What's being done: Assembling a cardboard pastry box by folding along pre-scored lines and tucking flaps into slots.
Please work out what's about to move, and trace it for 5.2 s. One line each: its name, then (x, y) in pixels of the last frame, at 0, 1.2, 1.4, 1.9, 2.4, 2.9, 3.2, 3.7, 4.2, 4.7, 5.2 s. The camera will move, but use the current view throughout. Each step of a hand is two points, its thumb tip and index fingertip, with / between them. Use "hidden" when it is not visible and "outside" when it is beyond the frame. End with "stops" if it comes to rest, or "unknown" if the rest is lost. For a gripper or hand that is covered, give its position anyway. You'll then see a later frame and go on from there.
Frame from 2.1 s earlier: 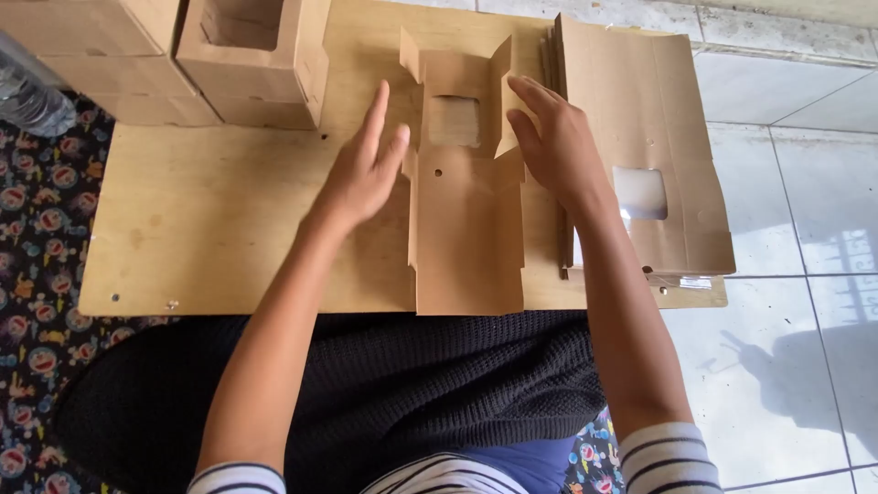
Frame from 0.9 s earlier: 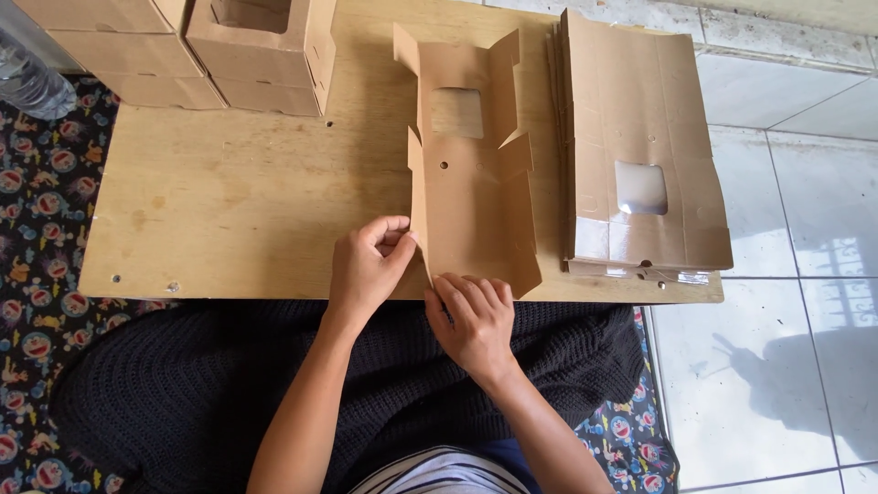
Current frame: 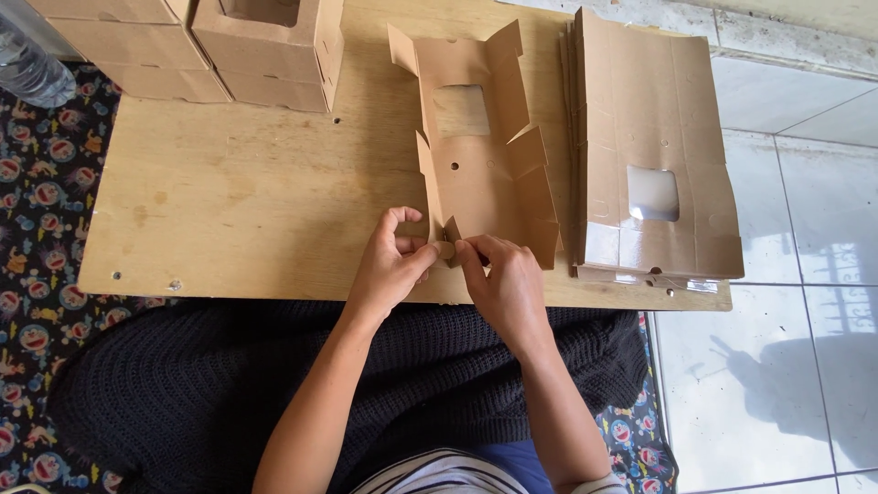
brown cardboard pastry box with window: (479, 162) (480, 141) (480, 142) (480, 140) (474, 139) (472, 140) (475, 138) (483, 145) (479, 145) stops
left hand: (437, 249)/(420, 218) (457, 229)/(432, 208) (455, 225)/(430, 207) (453, 227)/(432, 207) (458, 229)/(438, 209) (461, 231)/(440, 212) (453, 225)/(446, 216) (453, 234)/(445, 208) (465, 223)/(457, 233) (457, 220)/(451, 238) (458, 229)/(447, 237)
right hand: (460, 242)/(455, 253) (448, 244)/(455, 238) (449, 241)/(454, 237) (457, 242)/(467, 226) (461, 244)/(468, 221) (472, 234)/(457, 228) (476, 234)/(470, 234) (472, 230)/(471, 240) (470, 233)/(471, 247) stops

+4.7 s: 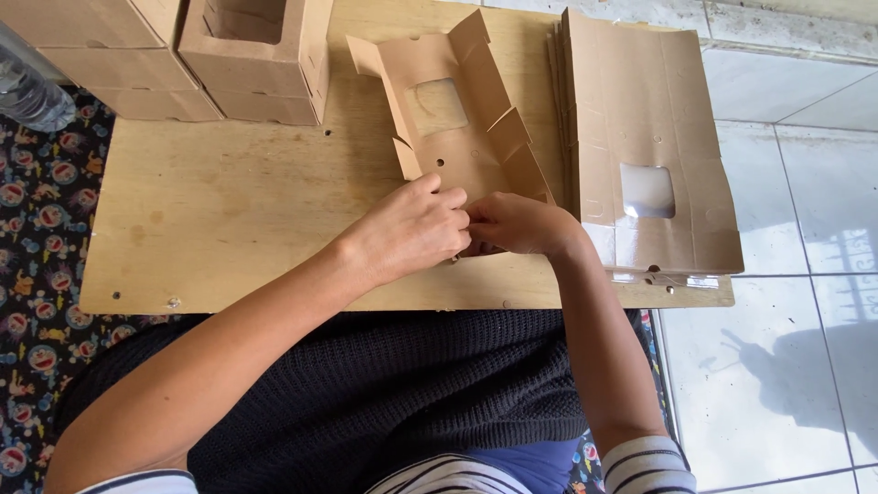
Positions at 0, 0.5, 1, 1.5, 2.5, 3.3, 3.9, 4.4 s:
brown cardboard pastry box with window: (464, 152) (463, 153) (461, 151) (459, 151) (433, 145) stops
left hand: (445, 225)/(440, 244) (447, 234)/(436, 243) (445, 222)/(433, 240) (440, 227)/(432, 244) (493, 237)/(481, 210) (461, 207)/(459, 218) (464, 207)/(458, 224) (470, 211)/(460, 232)
right hand: (458, 239)/(462, 257) (458, 238)/(464, 253) (508, 193)/(495, 195) (565, 177)/(552, 172) (495, 237)/(494, 236) (472, 224)/(481, 234) (474, 223)/(488, 237) (473, 223)/(488, 238)

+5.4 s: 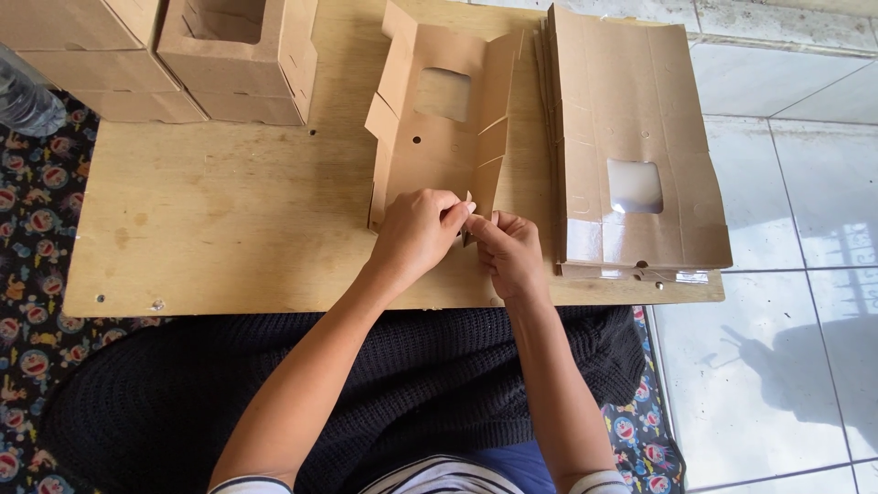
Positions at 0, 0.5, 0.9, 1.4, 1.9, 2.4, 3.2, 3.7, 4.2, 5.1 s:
brown cardboard pastry box with window: (440, 143) (437, 137) (431, 140) (435, 137) (442, 141) (445, 141) (424, 133) (427, 135) (437, 134) (428, 126)
left hand: (465, 209)/(457, 232) (465, 228)/(475, 219) (465, 218)/(468, 212) (458, 213)/(468, 207) (460, 214)/(470, 212) (460, 217)/(468, 211) (452, 213)/(466, 199) (460, 212)/(465, 201) (467, 212)/(468, 209) (467, 211)/(470, 200)
right hand: (464, 219)/(483, 237) (468, 214)/(487, 232) (465, 215)/(483, 231) (463, 215)/(481, 232) (466, 218)/(480, 233) (464, 221)/(480, 233) (489, 212)/(490, 219) (485, 217)/(485, 220) (477, 213)/(477, 220) (477, 203)/(479, 204)

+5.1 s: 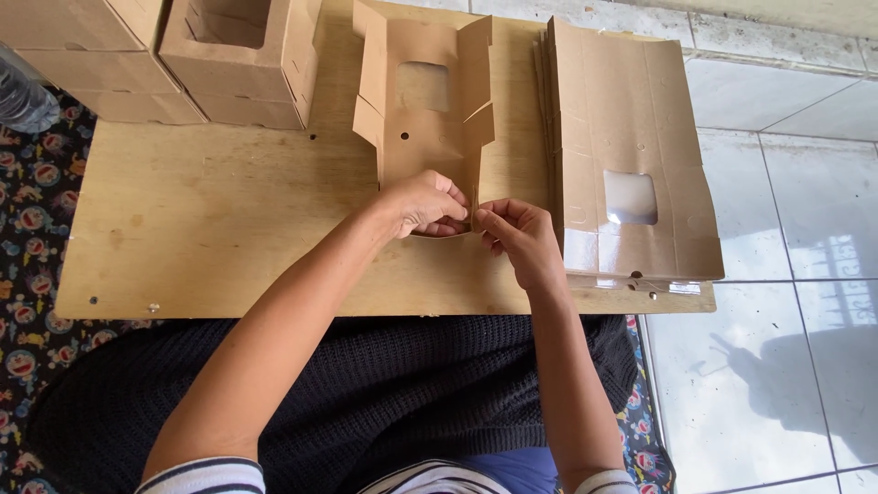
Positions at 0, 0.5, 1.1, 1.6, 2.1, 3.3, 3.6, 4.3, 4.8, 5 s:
brown cardboard pastry box with window: (429, 136) (428, 138) (428, 138) (428, 136) (411, 141) (441, 142) (455, 152) stops
left hand: (466, 220)/(469, 209) (475, 220)/(475, 211) (467, 215)/(468, 218) (447, 194)/(465, 194) (339, 169)/(332, 159) (378, 181)/(379, 171) (383, 185)/(389, 167) (399, 178)/(380, 166) (402, 179)/(379, 175) (402, 178)/(378, 176)
right hand: (477, 213)/(478, 213) (479, 210)/(477, 212) (475, 210)/(478, 211) (472, 213)/(484, 232) (452, 167)/(467, 165) (417, 165)/(414, 142) (428, 179)/(423, 160) (415, 192)/(415, 188) stops

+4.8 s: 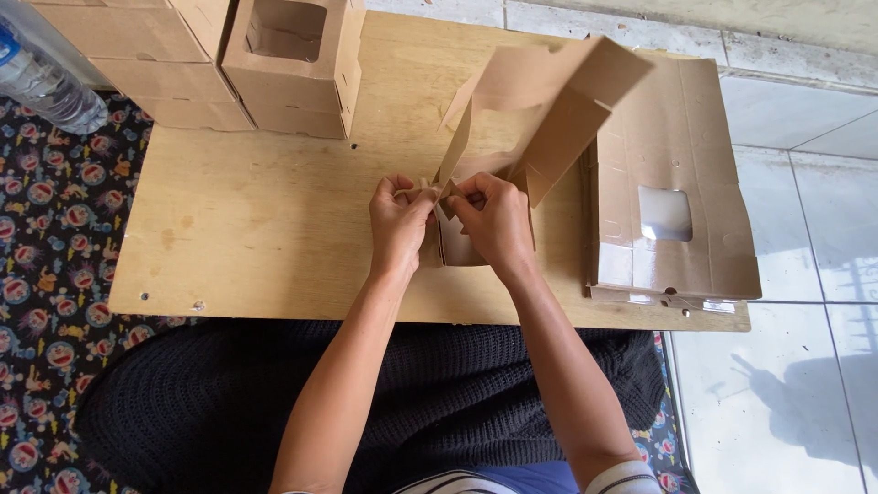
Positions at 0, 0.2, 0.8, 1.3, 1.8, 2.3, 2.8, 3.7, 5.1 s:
brown cardboard pastry box with window: (497, 162) (498, 163) (506, 163) (509, 160) (502, 158) (488, 151) (485, 153) (487, 158) (471, 170)
left hand: (437, 190)/(415, 185) (437, 188)/(414, 186) (438, 182)/(418, 172) (443, 189)/(432, 173) (438, 184)/(432, 176) (462, 214)/(475, 213) (427, 187)/(432, 192) (428, 195)/(437, 204) (526, 155)/(531, 167)
right hand: (452, 202)/(453, 199) (456, 202)/(454, 199) (450, 190)/(448, 191) (451, 187)/(448, 188) (434, 188)/(435, 195) (429, 184)/(438, 194) (445, 186)/(445, 195) (454, 194)/(455, 201) (518, 203)/(520, 211)

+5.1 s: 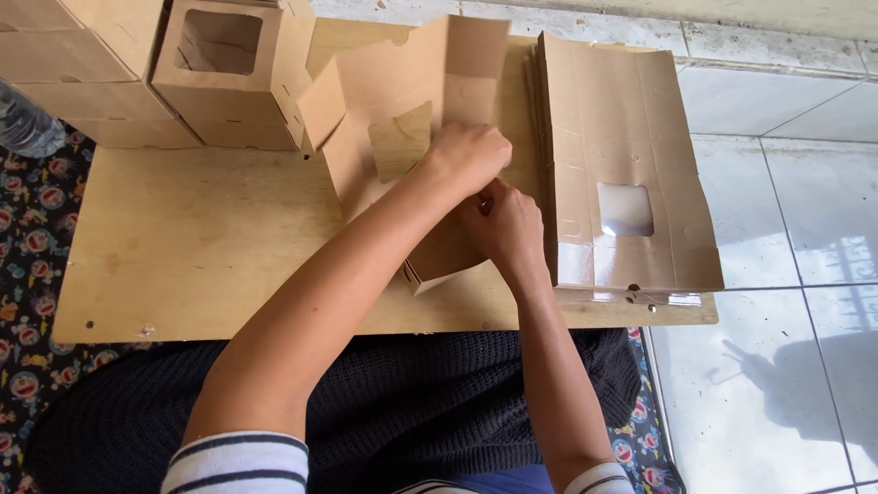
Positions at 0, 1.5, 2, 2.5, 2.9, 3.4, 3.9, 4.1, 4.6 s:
brown cardboard pastry box with window: (425, 176) (418, 167) (442, 163) (441, 167) (444, 168) (442, 172) (440, 174) (445, 172) (445, 147)
left hand: (480, 157)/(487, 169) (453, 194)/(453, 206) (458, 231)/(457, 233) (477, 196)/(466, 180) (460, 199)/(466, 197) (462, 209)/(469, 202) (464, 210)/(473, 198) (481, 204)/(486, 196) (469, 191)/(480, 185)
right hand: (473, 206)/(476, 214) (491, 190)/(498, 203) (477, 176)/(482, 203) (492, 189)/(491, 210) (489, 200)/(497, 222) (483, 197)/(489, 222) (480, 202)/(483, 208) (482, 192)/(485, 206) (490, 195)/(491, 207)

